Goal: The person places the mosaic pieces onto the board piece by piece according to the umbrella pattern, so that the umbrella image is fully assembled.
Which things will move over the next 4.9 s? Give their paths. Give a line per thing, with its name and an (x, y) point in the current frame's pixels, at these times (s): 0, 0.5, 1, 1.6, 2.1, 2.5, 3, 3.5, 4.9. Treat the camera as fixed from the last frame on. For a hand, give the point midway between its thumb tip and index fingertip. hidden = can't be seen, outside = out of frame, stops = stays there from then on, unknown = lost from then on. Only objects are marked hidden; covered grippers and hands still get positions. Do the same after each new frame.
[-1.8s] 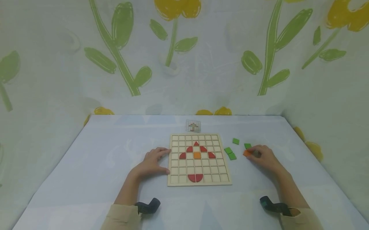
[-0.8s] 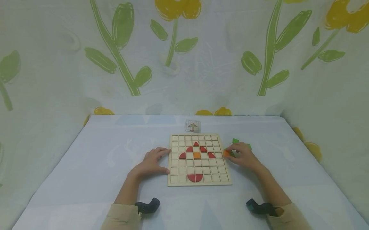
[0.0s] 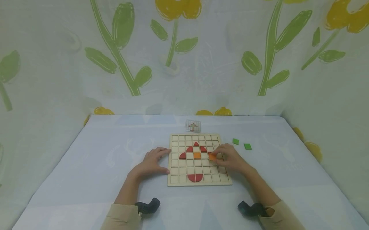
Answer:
orange square tile: (212, 157) (201, 165) (198, 169) stops
green square tile: (228, 150) (228, 150) (228, 150) (228, 150) (228, 150) (228, 150) (228, 150) (228, 150) (220, 146)
right hand: (211, 160) (200, 167) (198, 172) (197, 171) (205, 162) (213, 156) (221, 152) (226, 151) (221, 147)

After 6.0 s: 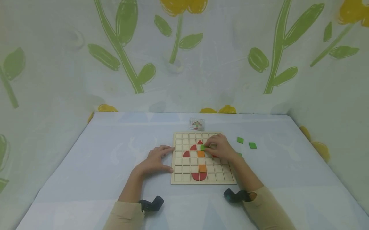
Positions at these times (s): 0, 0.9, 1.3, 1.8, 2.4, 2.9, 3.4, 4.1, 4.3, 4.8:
green square tile: (239, 155) (239, 155) (239, 155) (239, 155) (239, 155) (237, 156) (234, 154) (222, 152) (216, 151) (203, 153)
right hand: (203, 149) (200, 148) (208, 148) (219, 149) (235, 155) (238, 158) (235, 157) (221, 154) (217, 153) (203, 155)

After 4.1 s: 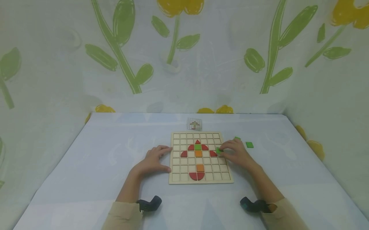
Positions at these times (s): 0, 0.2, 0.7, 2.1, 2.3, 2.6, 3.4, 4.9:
green square tile: (219, 151) (214, 150) (201, 152) (191, 154) stops
right hand: (219, 153) (214, 153) (200, 154) (191, 155) (195, 153) (199, 152) (220, 145) (235, 142)

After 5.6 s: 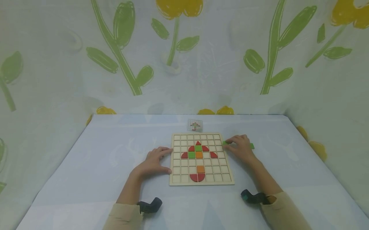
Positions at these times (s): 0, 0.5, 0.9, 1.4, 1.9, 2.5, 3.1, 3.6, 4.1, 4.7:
green square tile: (225, 143) (216, 148) (210, 154) (206, 155) stops
green square tile: (252, 146) (252, 146) (252, 146) (252, 146) (252, 146) (252, 146) (252, 146) (251, 146) (243, 149) (232, 149)
right hand: (225, 145) (214, 150) (209, 155) (205, 156) (208, 155) (225, 148) (242, 147) (250, 146) (243, 151) (233, 151)

